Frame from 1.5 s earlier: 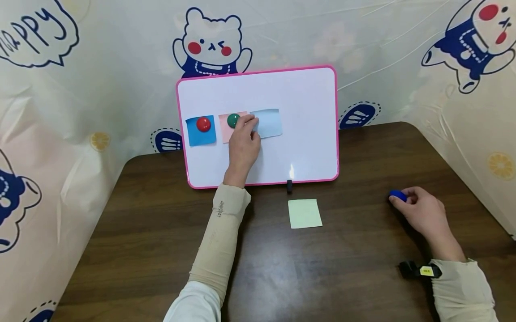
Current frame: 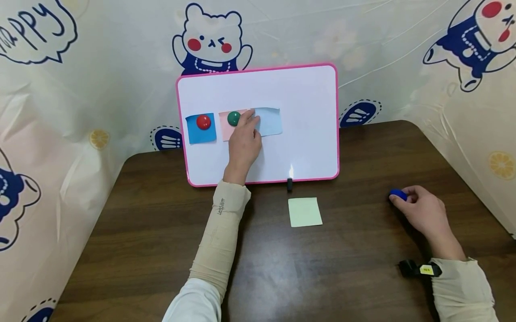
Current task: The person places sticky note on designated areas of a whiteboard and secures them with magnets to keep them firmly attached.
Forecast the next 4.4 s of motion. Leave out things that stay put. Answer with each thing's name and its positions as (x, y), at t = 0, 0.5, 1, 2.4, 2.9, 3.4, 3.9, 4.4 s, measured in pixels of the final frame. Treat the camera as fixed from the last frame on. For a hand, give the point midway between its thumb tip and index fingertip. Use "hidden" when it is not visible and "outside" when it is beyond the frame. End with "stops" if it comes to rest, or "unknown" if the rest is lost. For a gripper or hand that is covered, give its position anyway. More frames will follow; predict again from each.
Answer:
blue round magnet: (398, 195) (398, 195) (398, 195) (358, 172) (336, 160) (299, 136) (279, 124) (274, 118)

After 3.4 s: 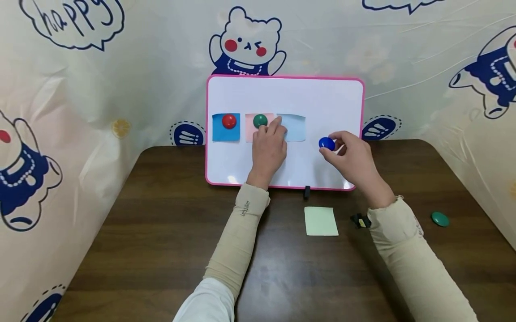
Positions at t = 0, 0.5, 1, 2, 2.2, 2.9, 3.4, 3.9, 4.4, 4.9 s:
blue round magnet: (327, 144) (305, 131) (300, 124) (294, 121) stops
left hand: (278, 134) (278, 134) (278, 134) (278, 133) (278, 133) (278, 133) (278, 133) (308, 173) (303, 214) (305, 213)
right hand: (318, 146) (296, 132) (291, 124) (286, 121) (286, 121) (287, 123) (310, 130) (390, 173) (436, 204) (443, 212)

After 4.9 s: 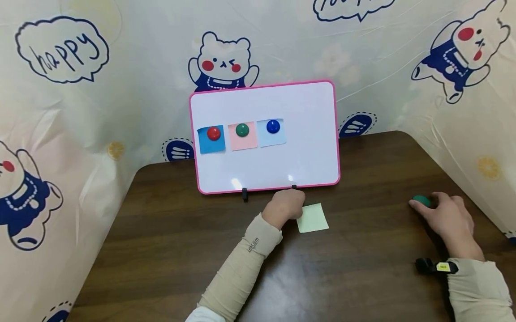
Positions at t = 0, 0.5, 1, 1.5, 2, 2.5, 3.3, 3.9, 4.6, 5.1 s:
light green sticky note: (312, 218) (310, 216) (304, 210) (305, 192) (306, 179) (301, 177) (299, 168) (299, 157) (299, 138) (304, 135)
left hand: (291, 210) (291, 203) (294, 193) (295, 175) (289, 168) (286, 163) (284, 154) (283, 144) (284, 134) (289, 130)

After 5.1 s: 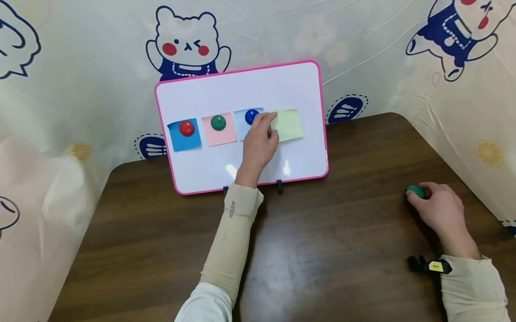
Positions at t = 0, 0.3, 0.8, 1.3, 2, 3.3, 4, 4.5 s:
green round magnet: (415, 192) (416, 192) (416, 192) (415, 192) (415, 192) (408, 186) (374, 167) (338, 143)
right hand: (410, 189) (410, 189) (410, 189) (409, 189) (409, 189) (401, 185) (364, 167) (328, 143)

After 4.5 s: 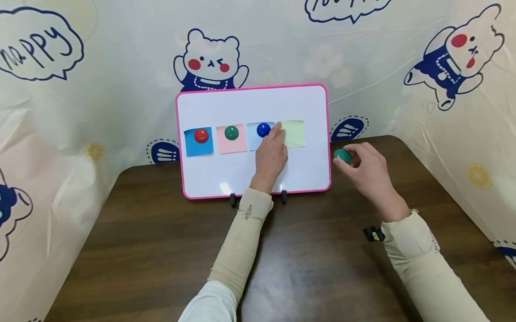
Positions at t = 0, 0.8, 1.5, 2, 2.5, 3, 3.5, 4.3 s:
green round magnet: (343, 157) (313, 139) (295, 134) (292, 132) (290, 129) stops
right hand: (333, 156) (304, 141) (288, 135) (285, 132) (282, 129) (282, 128) (282, 129) (288, 133)

